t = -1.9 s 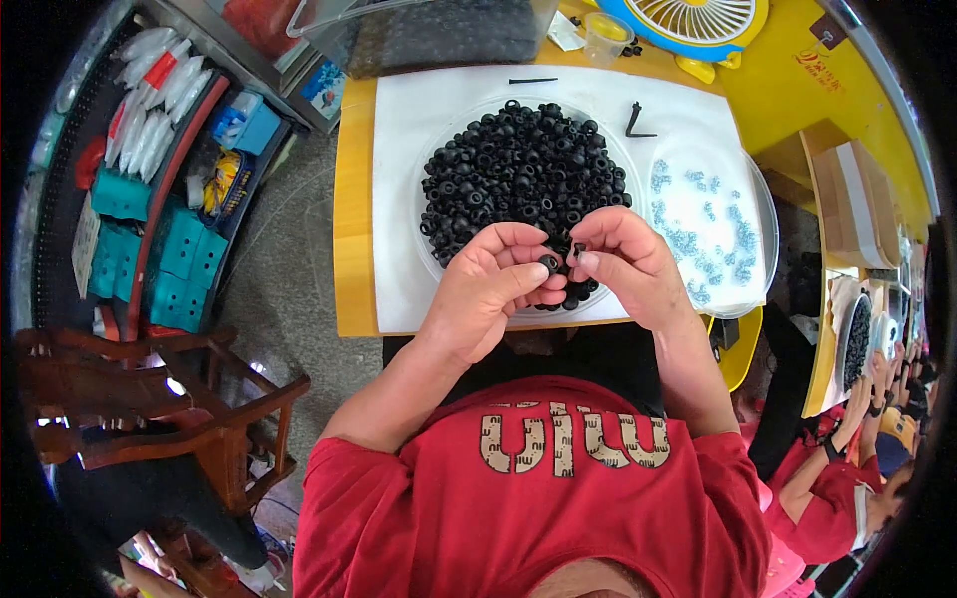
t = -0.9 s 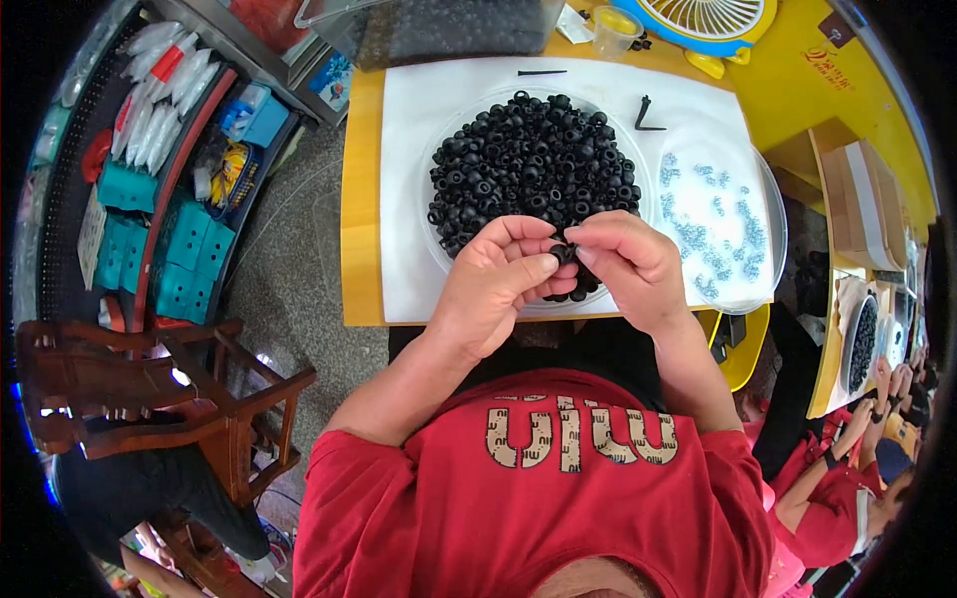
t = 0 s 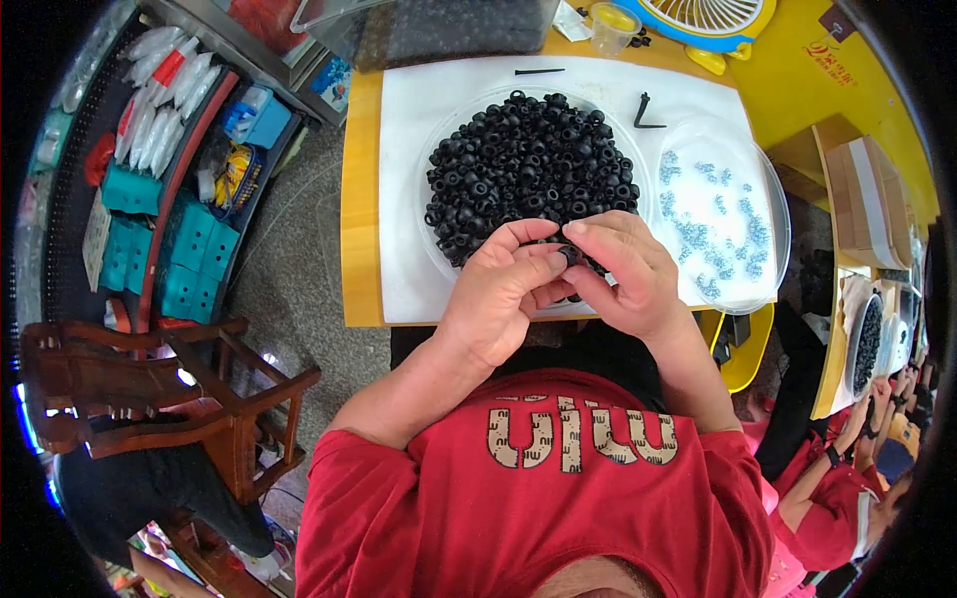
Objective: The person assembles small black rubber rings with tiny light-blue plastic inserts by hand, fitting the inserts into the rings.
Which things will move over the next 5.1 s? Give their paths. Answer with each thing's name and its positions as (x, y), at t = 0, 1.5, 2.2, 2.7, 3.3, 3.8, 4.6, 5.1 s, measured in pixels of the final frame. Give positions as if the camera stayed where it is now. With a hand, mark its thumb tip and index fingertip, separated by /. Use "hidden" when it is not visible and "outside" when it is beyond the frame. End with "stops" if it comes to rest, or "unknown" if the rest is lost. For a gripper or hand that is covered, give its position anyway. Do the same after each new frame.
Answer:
black rounded rubber ring: hidden hidden (552, 230) (547, 273) (580, 247) (574, 249) (533, 293) (529, 254)
tiny light-blue insert: hidden hidden hidden hidden (636, 233) (582, 248) (535, 293) (531, 252)
left hand: (558, 249)/(551, 222) (526, 89)/(529, 79) (552, 232)/(555, 212) (543, 278)/(550, 253) (576, 247)/(580, 224) (571, 244)/(571, 226) (526, 287)/(534, 269) (524, 252)/(525, 230)
right hand: (582, 261)/(578, 225) (736, 219)/(736, 202) (741, 226)/(732, 213) (700, 218)/(695, 211) (653, 238)/(651, 220) (599, 253)/(600, 234) (563, 181)/(558, 172) (572, 227)/(563, 221)

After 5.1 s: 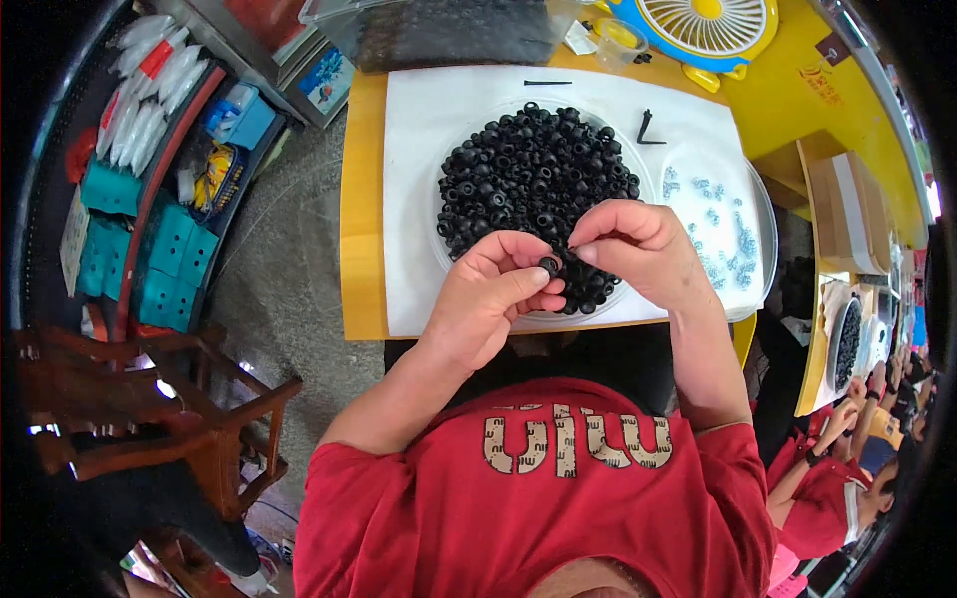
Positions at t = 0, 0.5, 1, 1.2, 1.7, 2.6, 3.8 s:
black rounded rubber ring: (549, 268) (566, 268) (569, 258) (573, 258) (583, 255) hidden hidden
left hand: (545, 266)/(545, 244) (568, 268)/(566, 244) (570, 255)/(553, 225) (574, 256)/(556, 225) (581, 251)/(576, 230) (541, 181)/(550, 190) (534, 245)/(543, 228)
right hand: (592, 243)/(584, 236) (595, 260)/(586, 250) (593, 267)/(589, 242) (594, 267)/(592, 239) (592, 262)/(595, 225) (665, 254)/(674, 215) (697, 223)/(688, 212)

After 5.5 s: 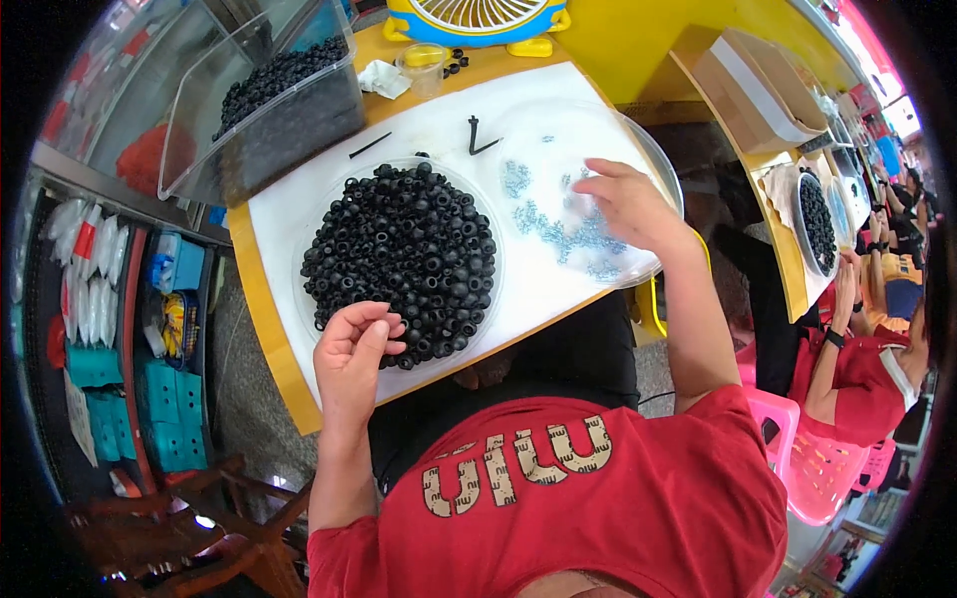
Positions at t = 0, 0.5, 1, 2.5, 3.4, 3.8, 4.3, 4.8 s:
black rounded rubber ring: hidden hidden hidden (409, 281) (430, 306) (439, 313) (436, 308) (452, 326)
tiny light-blue insert: hidden hidden hidden (457, 271) (437, 301) (446, 308) (438, 304) (453, 321)
right hand: (611, 193)/(592, 177) (635, 208)/(629, 183) (618, 196)/(610, 185) (475, 267)/(461, 260) (449, 295)/(439, 290) (463, 300)/(454, 296) (456, 290)/(446, 285) (466, 308)/(456, 304)

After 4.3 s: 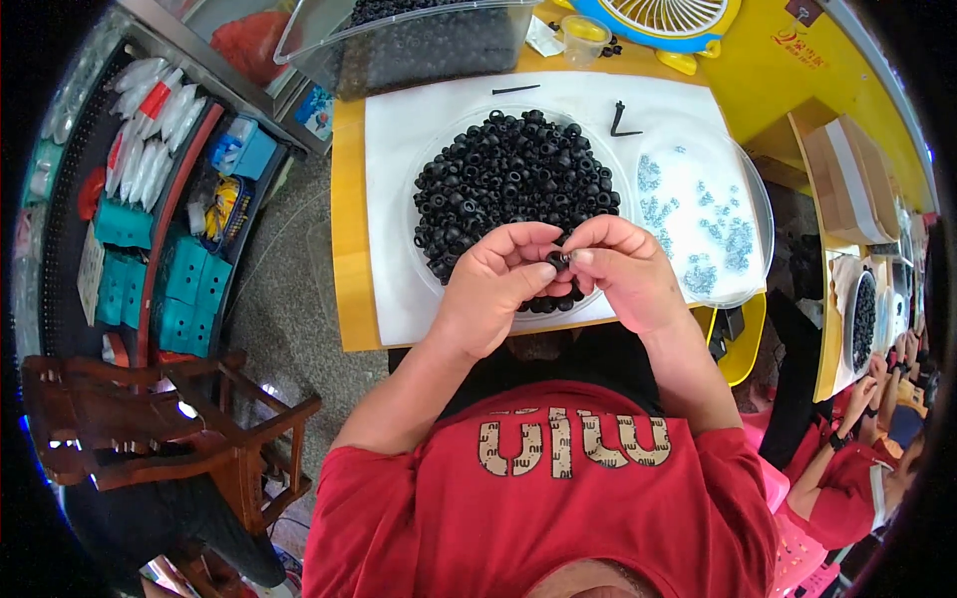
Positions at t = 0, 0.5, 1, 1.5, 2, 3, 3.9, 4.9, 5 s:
black rounded rubber ring: (556, 262) (565, 284) (563, 281) (476, 269) (481, 272) (551, 264) (547, 268) (560, 283) (560, 283)
tiny light-blue insert: (565, 257) (571, 279) hidden hidden hidden (551, 263) hidden hidden hidden
small black ring: hidden hidden hidden hidden hidden (568, 247) (550, 259) (567, 283) (567, 282)
left hand: (551, 264)/(559, 230) (564, 283)/(555, 241) (561, 288)/(552, 240) (473, 268)/(476, 250) (481, 271)/(483, 255) (550, 266)/(538, 226) (551, 270)/(525, 223) (552, 277)/(533, 246) (552, 279)/(534, 245)
right hand: (588, 250)/(579, 242) (588, 271)/(580, 263) (580, 275)/(574, 261) (593, 228)/(584, 222) (560, 225)/(553, 218) (584, 245)/(571, 230) (568, 259)/(560, 243) (566, 296)/(569, 265) (565, 297)/(568, 264)

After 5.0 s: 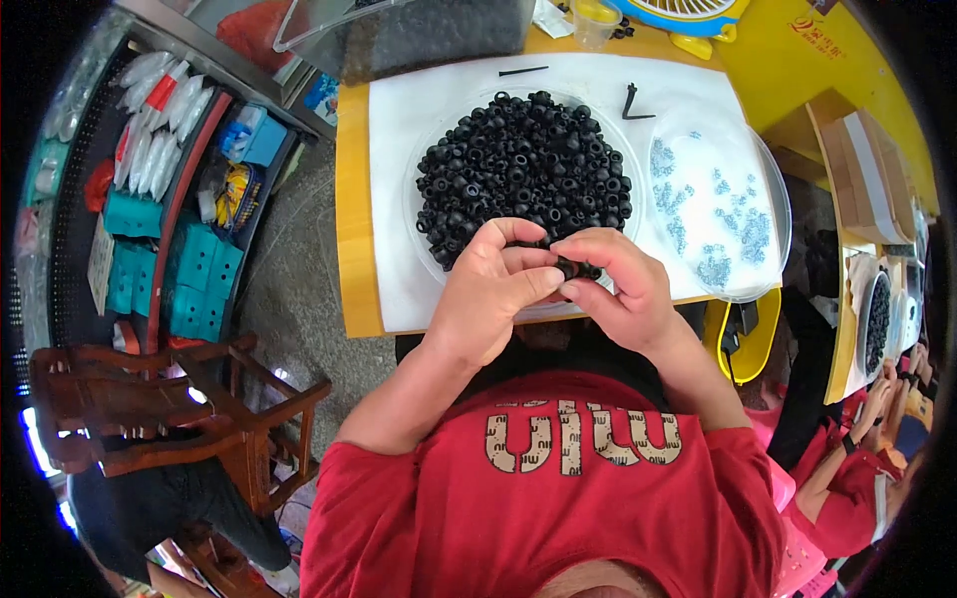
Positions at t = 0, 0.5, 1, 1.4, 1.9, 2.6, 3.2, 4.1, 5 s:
black rounded rubber ring: (565, 269) (565, 279) (468, 72) outside hidden hidden hidden hidden hidden
small black ring: (573, 269) (515, 144) (439, 16) outside hidden hidden hidden hidden hidden
left hand: (556, 265)/(539, 229) (560, 274)/(542, 228) (572, 272)/(558, 227) outside (491, 201)/(501, 183) (470, 235)/(479, 219) (472, 237)/(482, 225) (501, 232)/(504, 220) (536, 222)/(544, 193)
right hand: (570, 284)/(574, 250) (576, 285)/(575, 254) (582, 290)/(582, 259) (743, 204)/(742, 191) (725, 224)/(719, 205) (741, 223)/(738, 208) (748, 219)/(741, 202) (726, 216)/(724, 213) (629, 242)/(616, 226)

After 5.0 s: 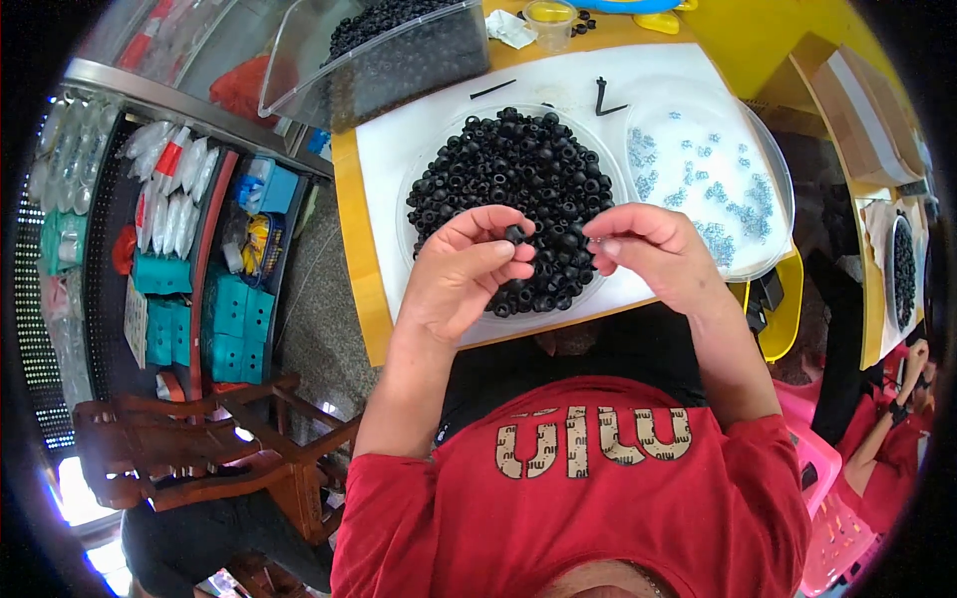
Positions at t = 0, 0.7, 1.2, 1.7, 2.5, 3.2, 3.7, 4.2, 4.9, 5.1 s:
black rounded rubber ring: (514, 235) (553, 270) (502, 301) (510, 304) (528, 258) (528, 248) (524, 237) (520, 226) (530, 271) (366, 78)
tiny light-blue insert: (592, 241) (560, 271) (504, 301) (513, 304) hidden hidden hidden hidden hidden hidden
small black ring: hidden hidden hidden hidden (541, 250) (533, 246) (528, 236) (523, 227) (533, 272) (367, 80)
left hand: (515, 240)/(520, 211) (552, 268)/(550, 250) (499, 299)/(509, 277) (503, 302)/(512, 281) (523, 257)/(524, 238) (527, 249)/(515, 225) (521, 234)/(510, 222) (503, 223)/(512, 200) (525, 259)/(525, 248) (366, 82)/(377, 71)
right hand: (613, 243)/(597, 229) (577, 276)/(570, 257) (535, 210)/(527, 198) (503, 184)/(500, 179) (559, 244)/(549, 236) (553, 258)/(543, 229) (544, 242)/(533, 219) (708, 198)/(702, 177) (774, 195)/(768, 180) (771, 189)/(765, 173)

